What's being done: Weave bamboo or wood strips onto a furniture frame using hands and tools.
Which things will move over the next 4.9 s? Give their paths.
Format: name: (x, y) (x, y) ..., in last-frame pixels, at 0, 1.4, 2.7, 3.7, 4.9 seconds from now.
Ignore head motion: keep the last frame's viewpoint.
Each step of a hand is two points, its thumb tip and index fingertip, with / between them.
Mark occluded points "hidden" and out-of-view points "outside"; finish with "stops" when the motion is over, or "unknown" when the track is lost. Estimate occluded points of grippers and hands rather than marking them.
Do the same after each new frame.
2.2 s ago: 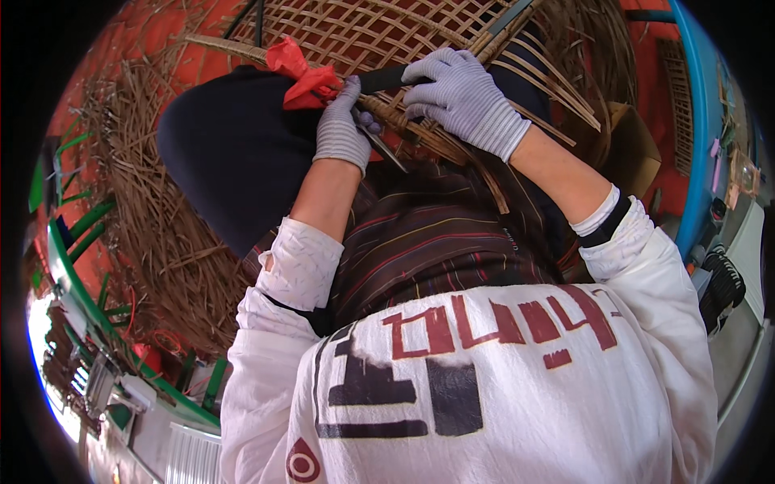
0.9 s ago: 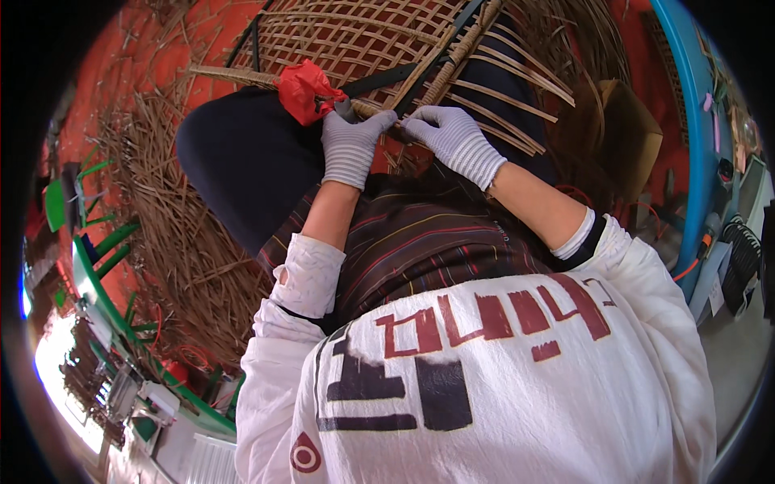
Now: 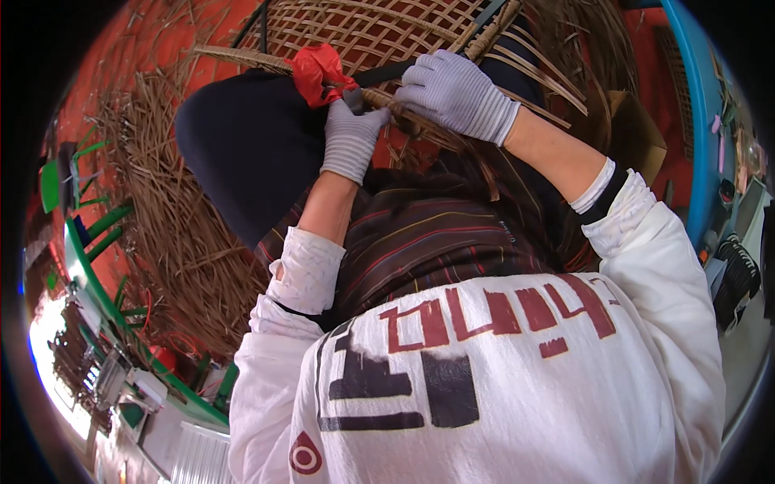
woven wicker furniture frame: (381, 36) (380, 42) (379, 43) (377, 36) outside
gray pneumatic nail gun: (717, 220) (717, 220) (717, 220) (717, 220) (728, 203)
left hand: (389, 113)/(367, 100) (404, 116)/(365, 88) (406, 106)/(349, 74) (402, 112)/(354, 80) (375, 96)/(360, 85)
right hand: (417, 102)/(401, 92) (421, 116)/(429, 118) (414, 115)/(417, 125) (413, 111)/(418, 122) (719, 206)/(728, 208)

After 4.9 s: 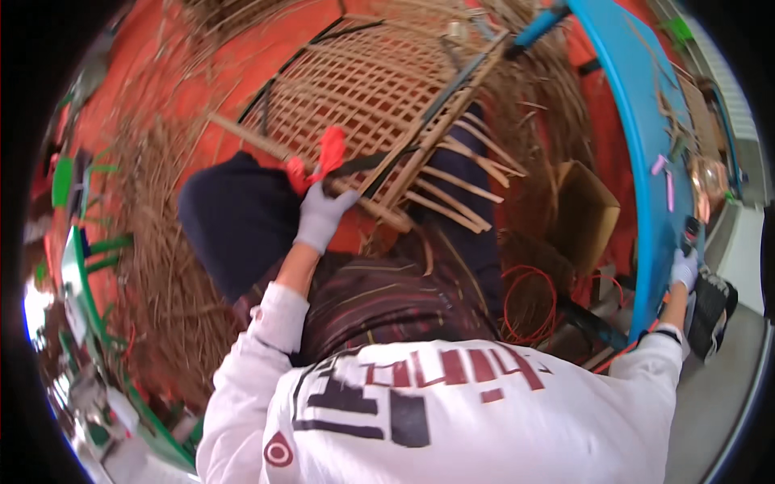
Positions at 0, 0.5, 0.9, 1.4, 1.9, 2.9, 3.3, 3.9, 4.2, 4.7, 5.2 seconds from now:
woven wicker furniture frame: (363, 103) (353, 113) (348, 118) (342, 120) (345, 120) stops
scissors with red ribbon: (325, 181) (327, 180) (333, 177) (333, 176) (336, 175) stops
gray pneumatic nail gun: (688, 242) (627, 168) (395, 197) (374, 196) (367, 196) (354, 199) (345, 200) (344, 200) (343, 199) (347, 198) (339, 200)
left hand: (351, 192)/(340, 180) (344, 183)/(330, 167) (351, 176)/(338, 169) (351, 172)/(337, 162) (352, 173)/(339, 161) (353, 173)/(340, 165) (353, 172)/(340, 160) (354, 173)/(340, 164) (355, 173)/(343, 171) stops
right hand: (680, 248)/(691, 246) (654, 188)/(647, 199) (419, 225)/(436, 218) (398, 217)/(420, 208) (397, 216)/(422, 207) (395, 216)/(419, 208) (394, 213)/(421, 210) (393, 212)/(421, 209) (394, 211)/(423, 209) (396, 211)/(425, 204) (396, 211)/(420, 210)

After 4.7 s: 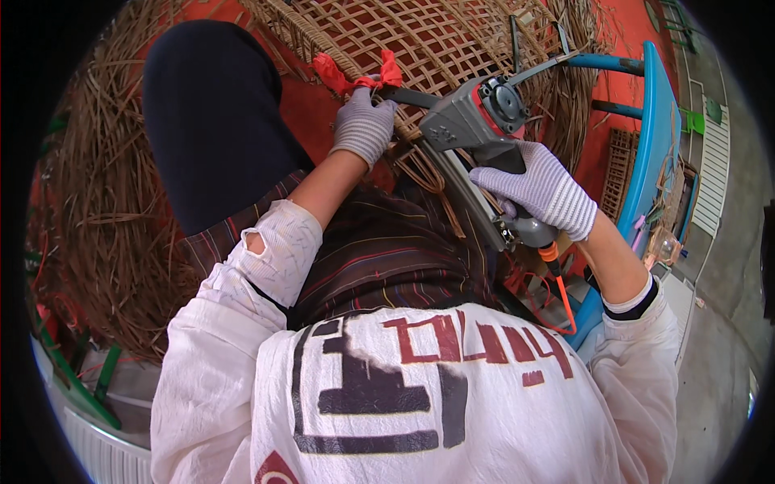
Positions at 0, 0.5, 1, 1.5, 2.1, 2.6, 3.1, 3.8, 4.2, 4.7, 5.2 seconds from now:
woven wicker furniture frame: (418, 42) (418, 44) (416, 45) (415, 45) (409, 47) (413, 48) (408, 49) (412, 46) (414, 46) (426, 45) (479, 20)
scissors with red ribbon: (372, 92) (372, 92) (371, 93) (371, 93) (366, 94) (358, 91) (352, 92) (363, 89) (364, 89) (373, 71) (389, 69)
gray pneumatic nail gun: (484, 151) (484, 152) (481, 149) (479, 143) (601, 175) (640, 263) (622, 287) stops
left hand: (396, 101)/(375, 96) (397, 101)/(374, 97) (397, 101)/(373, 93) (396, 104)/(375, 102) (387, 99)/(368, 84) (389, 109)/(366, 81) (377, 106)/(362, 96) (394, 99)/(377, 93) (399, 96)/(383, 93) (409, 79)/(396, 78) (432, 49)/(420, 45)
right hand: (471, 174)/(482, 175) (471, 175)/(482, 180) (469, 171)/(479, 172) (469, 168)/(482, 167) (589, 170)/(576, 171) (626, 264)/(636, 271) (627, 258)/(635, 261) (430, 142)/(422, 122) (429, 132)/(420, 119) (509, 146)/(507, 140) (409, 145)/(435, 128)

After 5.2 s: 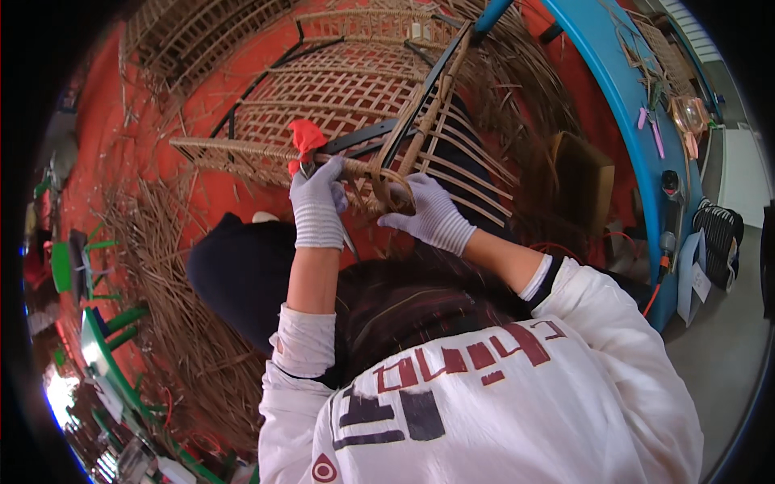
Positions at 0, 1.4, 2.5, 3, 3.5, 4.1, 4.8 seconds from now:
woven wicker furniture frame: (345, 103) (186, 88) (192, 166) (199, 205) (206, 182) (183, 202) (170, 196)
scissors with red ribbon: (321, 194) (163, 282) (195, 218) (184, 279) (168, 271) (164, 276) (163, 294)
left hand: (334, 156)/(325, 161) (126, 249)/(124, 223) (200, 200)/(197, 189) (183, 261)/(189, 258) (148, 243)/(158, 251) (151, 251)/(157, 257) (151, 269)/(155, 260)
right hand: (382, 224)/(397, 194) (156, 193)/(182, 135) (186, 208)/(208, 160) (195, 267)/(209, 203) (203, 277)/(149, 264) (197, 268)/(174, 260) (206, 279)/(175, 277)

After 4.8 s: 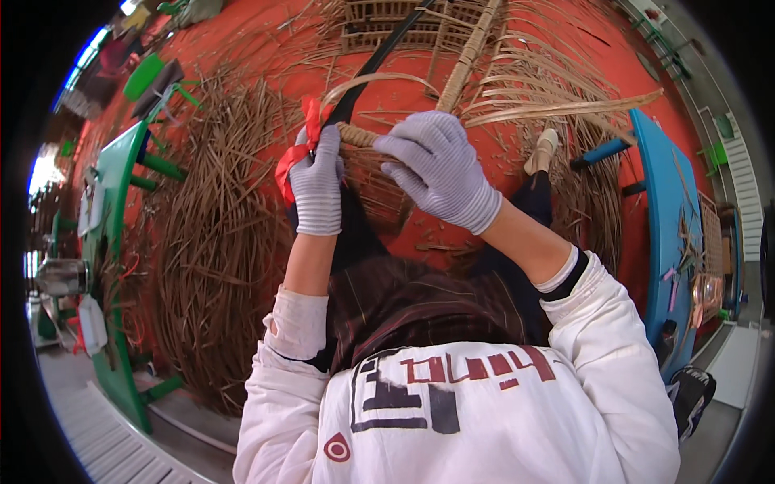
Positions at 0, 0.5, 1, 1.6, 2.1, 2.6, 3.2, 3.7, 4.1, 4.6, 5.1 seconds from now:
woven wicker furniture frame: (418, 103) (419, 112) (412, 110) (420, 120) (404, 105) (408, 125) (401, 121) (403, 127) (406, 124) (407, 124) (418, 122)
scissors with red ribbon: (311, 151) (318, 176) (364, 175) (368, 189) (352, 187) (351, 191) (348, 193) (291, 152) (288, 127) (281, 144) (336, 156)
left hand: (329, 126)/(330, 124) (348, 145)/(315, 136) (388, 166)/(377, 145) (380, 179)/(388, 161) (375, 175)/(382, 150) (375, 187)/(387, 163) (368, 187)/(369, 162) (317, 130)/(301, 115) (314, 105)/(318, 99) (309, 120)/(300, 113) (386, 156)/(372, 130)
right hand: (390, 170)/(383, 144) (432, 168)/(444, 121) (407, 176)/(418, 147) (408, 190)/(425, 167) (406, 179)/(419, 159) (413, 187)/(416, 170) (419, 186)/(428, 174) (450, 137)/(463, 132) (456, 168)/(460, 162) (403, 194)/(408, 183) (399, 197)/(401, 180)

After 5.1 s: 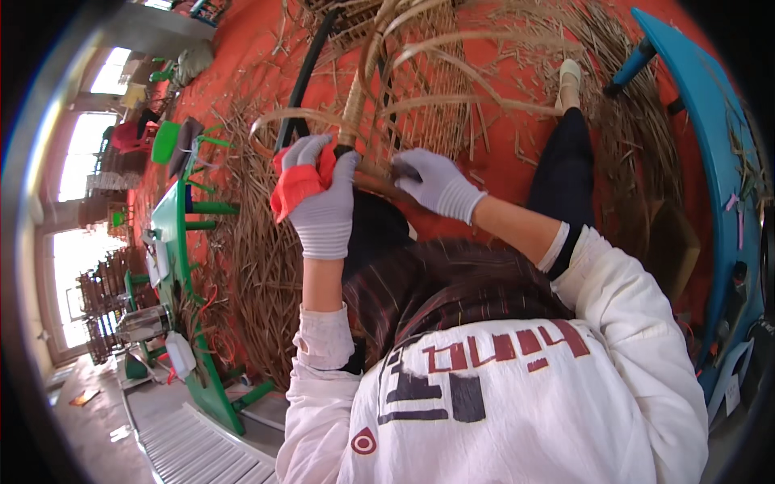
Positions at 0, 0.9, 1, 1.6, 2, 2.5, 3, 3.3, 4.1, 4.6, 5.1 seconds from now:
woven wicker furniture frame: (381, 109) (404, 40) (408, 44) (449, 79) (482, 94) (472, 91) (472, 89) (475, 90) (372, 93) (367, 107) (353, 97)
scissors with red ribbon: (305, 175) (307, 215) (306, 223) (264, 253) (260, 240) (263, 252) (268, 252) (271, 255) (262, 148) (242, 144) (365, 183)
left hand: (351, 157)/(327, 140) (344, 194)/(331, 189) (342, 205)/(329, 199) (303, 254)/(296, 244) (308, 240)/(302, 232) (299, 246)/(297, 242) (293, 257)/(292, 255) (293, 264)/(295, 262) (285, 123)/(285, 127) (256, 115)/(249, 119) (310, 137)/(325, 133)
right hand: (400, 182)/(399, 165) (490, 114)/(491, 106) (502, 101)/(503, 94) outside outside/(602, 0) outside outside outside (528, 108)/(524, 109) (474, 183)/(474, 183) (426, 182)/(420, 196)

